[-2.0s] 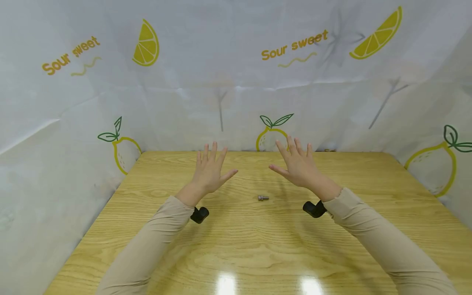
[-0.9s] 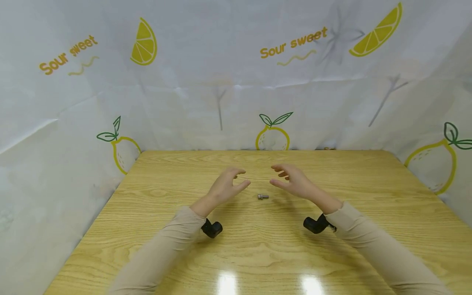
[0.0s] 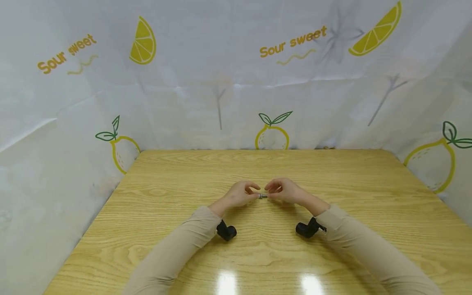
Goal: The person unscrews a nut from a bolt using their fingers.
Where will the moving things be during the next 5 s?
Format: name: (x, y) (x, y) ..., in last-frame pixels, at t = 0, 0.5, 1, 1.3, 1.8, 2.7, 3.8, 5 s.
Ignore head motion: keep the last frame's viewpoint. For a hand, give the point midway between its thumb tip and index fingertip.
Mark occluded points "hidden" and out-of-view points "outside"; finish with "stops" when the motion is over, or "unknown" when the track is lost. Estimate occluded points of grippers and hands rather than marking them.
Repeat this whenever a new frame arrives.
silver metal bolt: (263, 196) (263, 196) (259, 193) (257, 185) (254, 176) (250, 178) stops
silver hex nut: (260, 196) (261, 196) (257, 193) (254, 185) (251, 176) stops
left hand: (266, 194) (265, 198) (263, 195) (260, 185) (256, 176) (255, 179) stops
right hand: (272, 194) (273, 198) (270, 194) (267, 187) (264, 178) (258, 179) stops

